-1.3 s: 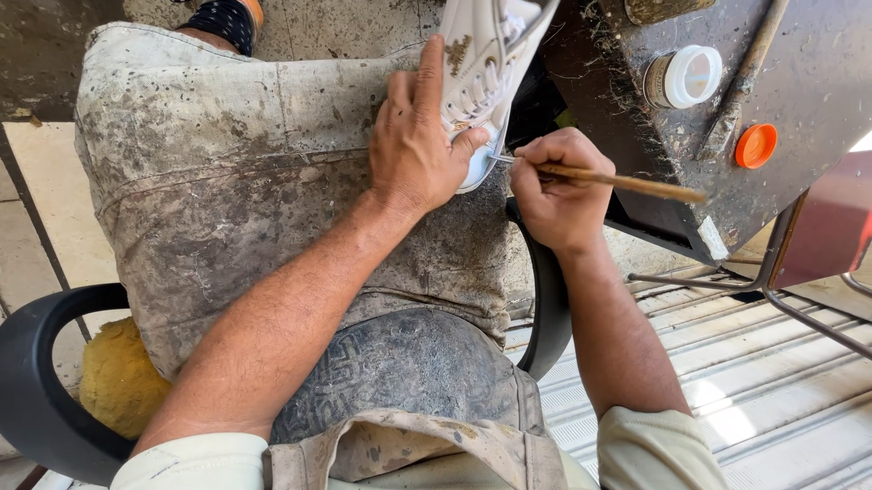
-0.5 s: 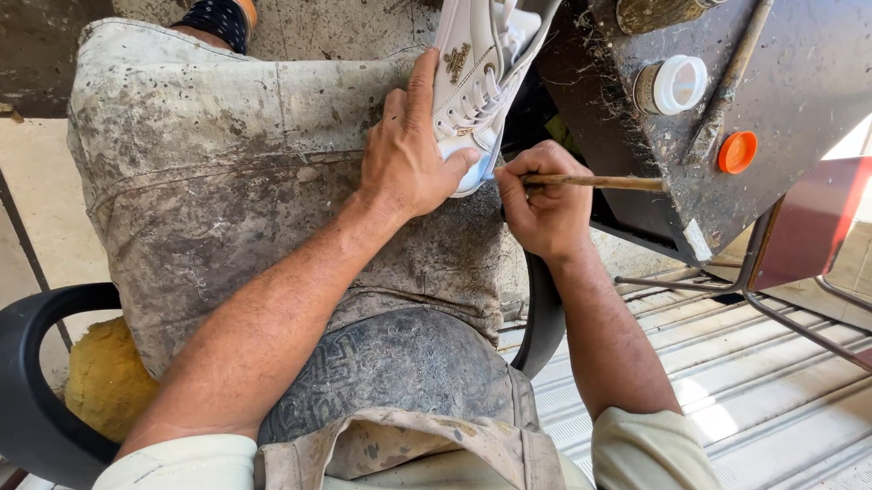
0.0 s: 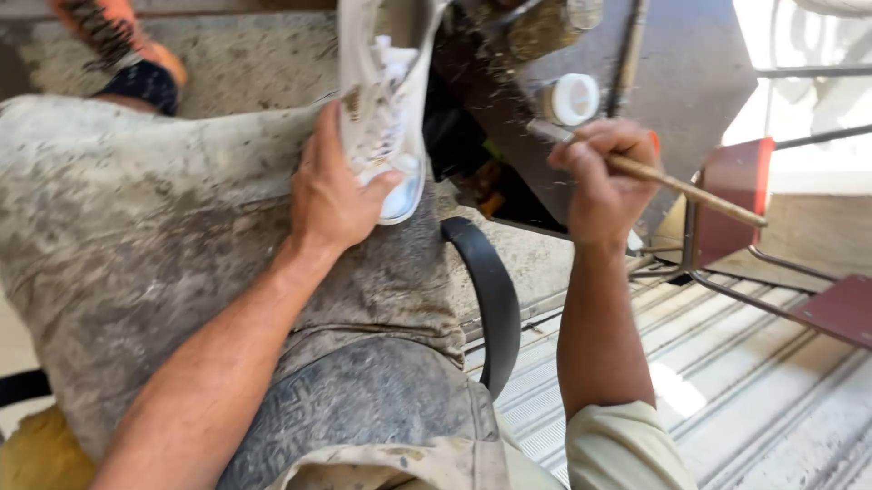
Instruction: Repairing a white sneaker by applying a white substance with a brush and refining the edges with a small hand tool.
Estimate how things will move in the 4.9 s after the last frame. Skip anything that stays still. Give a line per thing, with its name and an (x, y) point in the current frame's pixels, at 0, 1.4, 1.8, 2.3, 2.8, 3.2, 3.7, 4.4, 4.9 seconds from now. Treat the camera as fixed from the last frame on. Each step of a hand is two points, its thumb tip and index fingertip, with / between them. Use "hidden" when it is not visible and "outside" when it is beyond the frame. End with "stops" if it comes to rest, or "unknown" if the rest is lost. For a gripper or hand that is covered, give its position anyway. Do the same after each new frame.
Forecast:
white sneaker with gold logo: (386, 98) (373, 102) (374, 110) (375, 111) (377, 109) (390, 110) (380, 110) stops
thin wooden-handled paintbrush: (647, 173) (531, 191) (517, 176) (516, 192) (516, 192) (501, 196) (509, 198) (508, 207) (506, 214)
left hand: (401, 179)/(339, 97) (397, 161)/(316, 99) (395, 162)/(317, 100) (396, 165)/(320, 100) (400, 164)/(321, 101) (407, 170)/(329, 103) (405, 167)/(317, 102) stops
right hand: (575, 139)/(594, 156) (449, 195)/(461, 191) (438, 185)/(446, 181) (431, 194)/(446, 199) (433, 192)/(448, 197) (431, 191)/(437, 202) (434, 184)/(440, 191) (430, 184)/(440, 193) (428, 205)/(437, 218)

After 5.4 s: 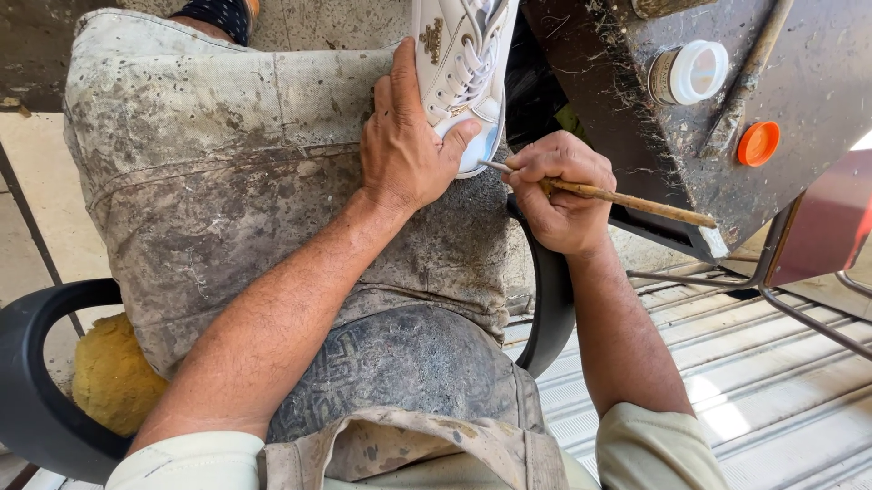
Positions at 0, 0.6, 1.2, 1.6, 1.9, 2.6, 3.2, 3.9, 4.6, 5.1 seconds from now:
white sneaker with gold logo: (463, 61) (470, 66) (461, 62) (463, 61) (459, 59) (461, 59) (451, 60) (444, 59) (420, 30) outside
thin wooden-handled paintbrush: (599, 193) (592, 179) (575, 198) (595, 197) (590, 191) (597, 193) (597, 185) (608, 182) (848, 124) (843, 118)
left hand: (477, 123)/(402, 42) (484, 129)/(410, 47) (479, 134)/(400, 45) (481, 130)/(400, 50) (480, 126)/(400, 46) (479, 138)/(404, 45) (467, 138)/(396, 54) (468, 136)/(390, 55) (465, 141)/(385, 78) (473, 115)/(393, 58)
right hand: (509, 169)/(523, 183) (502, 161)/(513, 173) (519, 148)/(516, 156) (510, 168)/(523, 179) (515, 152)/(521, 166) (515, 160)/(525, 172) (501, 171)/(515, 184) (518, 156)/(530, 166) (771, 91)/(785, 87) (772, 93)/(799, 89)

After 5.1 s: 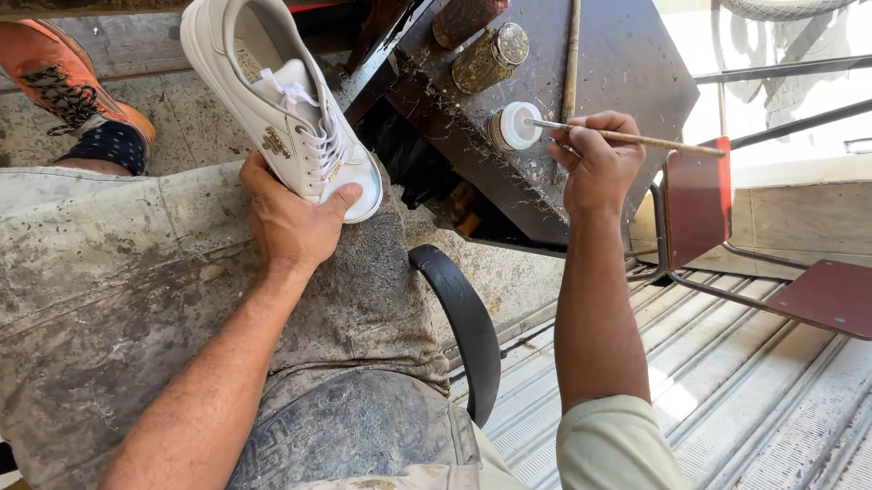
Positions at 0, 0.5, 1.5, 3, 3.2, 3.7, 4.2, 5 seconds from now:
white sneaker with gold logo: (283, 112) (296, 120) (302, 136) (308, 137) (306, 138) (300, 138) (312, 143) (302, 142)
thin wooden-handled paintbrush: (625, 137) (568, 188) (469, 192) (472, 187) (459, 181) (453, 189) (454, 187) (467, 185)
right hand: (575, 129)/(591, 123) (539, 168)/(543, 167) (408, 193)/(413, 192) (404, 181)/(419, 185) (391, 175)/(407, 184) (383, 195)/(398, 202) (385, 184)/(403, 189) (397, 185)/(415, 194)

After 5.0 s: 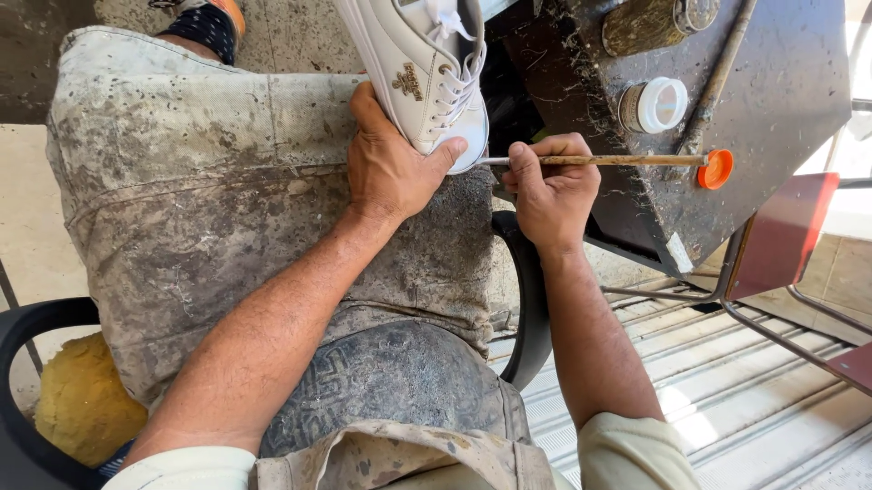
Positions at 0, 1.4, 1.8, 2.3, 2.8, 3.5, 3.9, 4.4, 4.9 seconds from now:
white sneaker with gold logo: (425, 71) (418, 69) (418, 70) (417, 70) (413, 64) (420, 60) (399, 46) (392, 35) (416, 54)
thin wooden-handled paintbrush: (595, 161) (585, 180) (599, 165) (593, 174) (613, 176) (819, 192) (778, 123) (781, 149) (620, 180)
right hand: (516, 143)/(532, 157) (504, 165)/(521, 170) (526, 137)/(539, 141) (515, 150)/(534, 156) (542, 147)/(557, 147) (746, 144)/(764, 144) (714, 113)/(728, 103) (737, 127)/(760, 126) (532, 174)/(552, 168)

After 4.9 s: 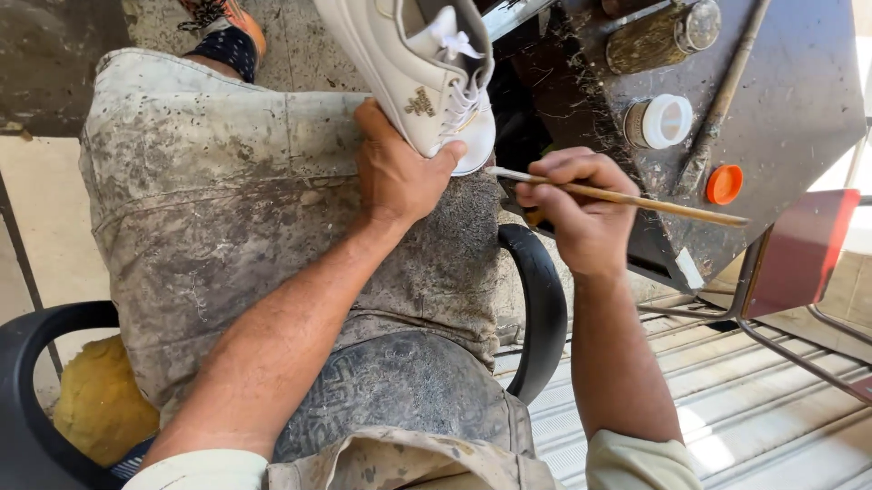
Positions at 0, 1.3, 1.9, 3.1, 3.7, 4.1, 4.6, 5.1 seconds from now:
thin wooden-handled paintbrush: (617, 196) (582, 184) (571, 195) (556, 192) (553, 182) (554, 188) stops
left hand: (458, 147)/(388, 112) (455, 152)/(384, 112) (455, 148)/(384, 113) (454, 148)/(385, 115) (439, 144)/(385, 118) stops
right hand: (531, 189)/(551, 183) (499, 173)/(516, 175) (488, 172)/(502, 179) (481, 174)/(494, 183) stops

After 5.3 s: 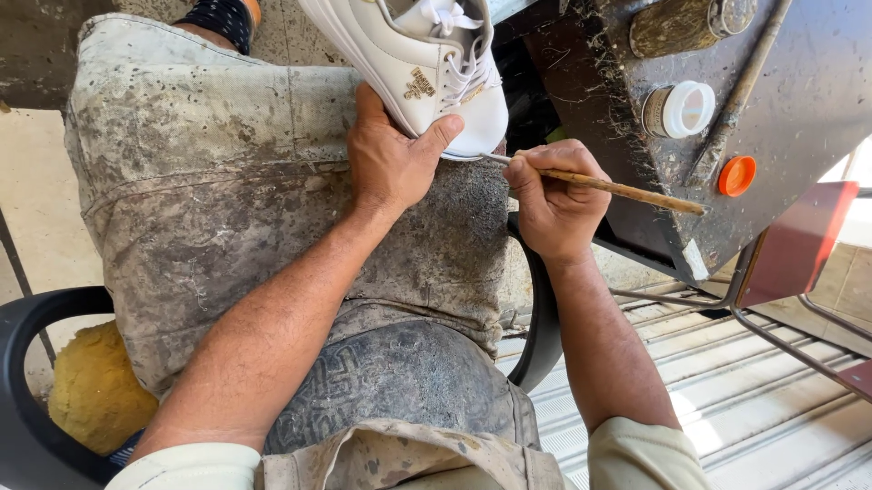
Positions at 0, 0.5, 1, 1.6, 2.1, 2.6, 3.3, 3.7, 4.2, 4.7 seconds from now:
white sneaker with gold logo: (425, 64) (386, 74) (443, 176) (414, 201) (410, 199) (398, 214) (415, 202) stops
thin wooden-handled paintbrush: (594, 182) (574, 204) (533, 257) (573, 210) (618, 220) (795, 146) (805, 188) (649, 181) (601, 167) (592, 176)
left hand: (454, 121)/(397, 92) (451, 137)/(395, 115) (469, 210)/(468, 119) (457, 155)/(408, 118) (446, 151)/(407, 127) (454, 169)/(409, 108) (456, 150)/(411, 102) stops
right hand: (515, 157)/(528, 162) (483, 173)/(492, 180) (486, 210)/(484, 228) (512, 169)/(509, 188) (526, 203)/(533, 218) (729, 123)/(746, 120) (762, 144)/(771, 170) (570, 161)/(590, 161) (517, 140)/(535, 143) (507, 139)/(525, 148)

